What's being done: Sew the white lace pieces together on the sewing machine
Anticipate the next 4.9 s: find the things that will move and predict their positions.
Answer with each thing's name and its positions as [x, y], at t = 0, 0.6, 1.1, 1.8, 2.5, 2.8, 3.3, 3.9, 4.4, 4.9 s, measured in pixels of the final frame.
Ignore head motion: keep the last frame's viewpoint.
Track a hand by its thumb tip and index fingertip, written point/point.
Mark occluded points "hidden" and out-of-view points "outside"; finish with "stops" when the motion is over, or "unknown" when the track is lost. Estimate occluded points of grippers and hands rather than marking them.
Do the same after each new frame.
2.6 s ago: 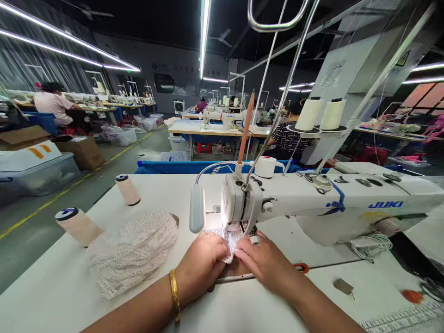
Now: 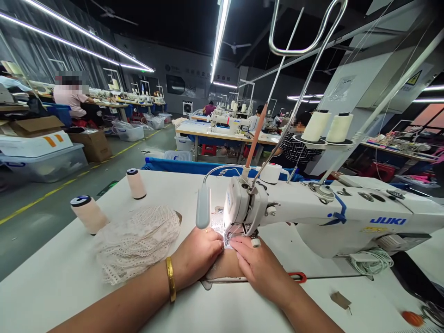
white lace piece: [222, 233] [221, 238] [213, 264] [228, 276] [227, 255] [227, 251] [226, 246] [222, 233] [219, 235] [205, 291]
right hand: [243, 254]/[229, 249] [237, 261]/[222, 261] [240, 264]/[226, 267] [245, 263]/[234, 271] [245, 272]/[232, 280] [246, 269]/[235, 278] [243, 267]/[233, 275] [245, 257]/[229, 253] [242, 255]/[227, 250] [231, 289]/[223, 300]

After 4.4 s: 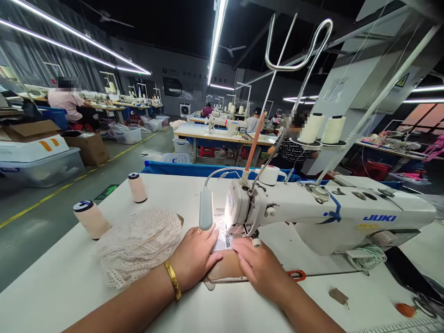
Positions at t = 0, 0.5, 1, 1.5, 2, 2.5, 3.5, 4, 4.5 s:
white lace piece: [221, 237] [208, 292] [221, 296] [224, 297] [228, 292] [228, 292] [244, 294] [233, 282] [238, 273]
left hand: [220, 254]/[221, 242] [206, 250]/[204, 246] [210, 259]/[208, 259] [220, 254]/[215, 262] [219, 251]/[221, 261] [223, 251]/[230, 256] [223, 261]/[219, 265] [227, 262]/[224, 270] [228, 268]/[232, 258]
right hand: [244, 255]/[229, 251] [234, 288]/[227, 299] [252, 291]/[245, 290] [231, 266]/[231, 256] [232, 259]/[228, 264] [236, 259]/[228, 262] [235, 254]/[235, 259] [240, 260]/[230, 260] [241, 255]/[229, 252]

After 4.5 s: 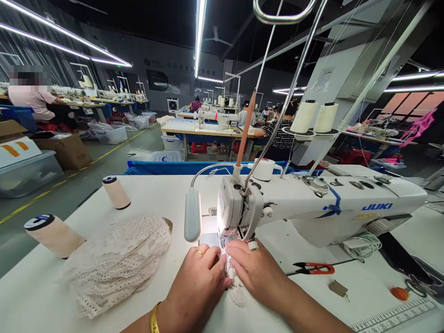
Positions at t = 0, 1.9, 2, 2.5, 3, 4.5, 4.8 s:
white lace piece: [234, 279] [230, 247] [229, 249] [233, 253] [232, 245] [216, 248] [220, 252]
left hand: [224, 274]/[228, 262] [224, 254]/[223, 265] [225, 261]/[223, 273] [223, 264]/[224, 273] [219, 267]/[225, 273] [218, 274]/[214, 279] [218, 265]/[217, 276]

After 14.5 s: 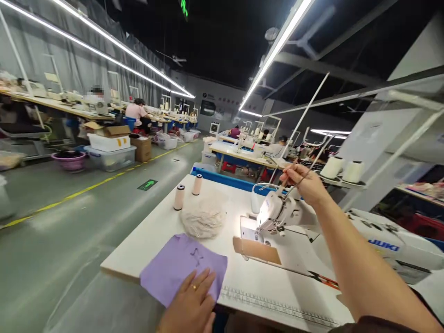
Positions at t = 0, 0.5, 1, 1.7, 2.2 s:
brown wooden pencil: [287, 178] [281, 219] [274, 271] [286, 276] [263, 264]
purple paper ticket with QR codes: [185, 268] [208, 281] [247, 291] [240, 276] [237, 279]
left hand: [211, 308]/[210, 303] [226, 315]/[234, 315] unknown

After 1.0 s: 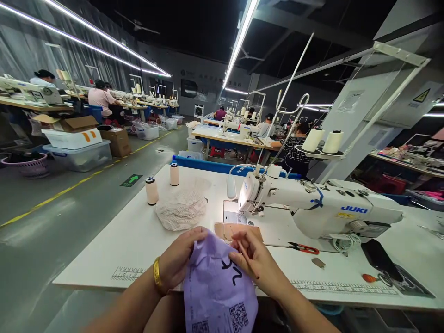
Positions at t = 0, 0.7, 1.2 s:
brown wooden pencil: [247, 259] [260, 262] [242, 249]
purple paper ticket with QR codes: [218, 285] [215, 267] [216, 267]
right hand: [232, 250]/[235, 237] [241, 251]/[237, 248] [225, 246]/[226, 253]

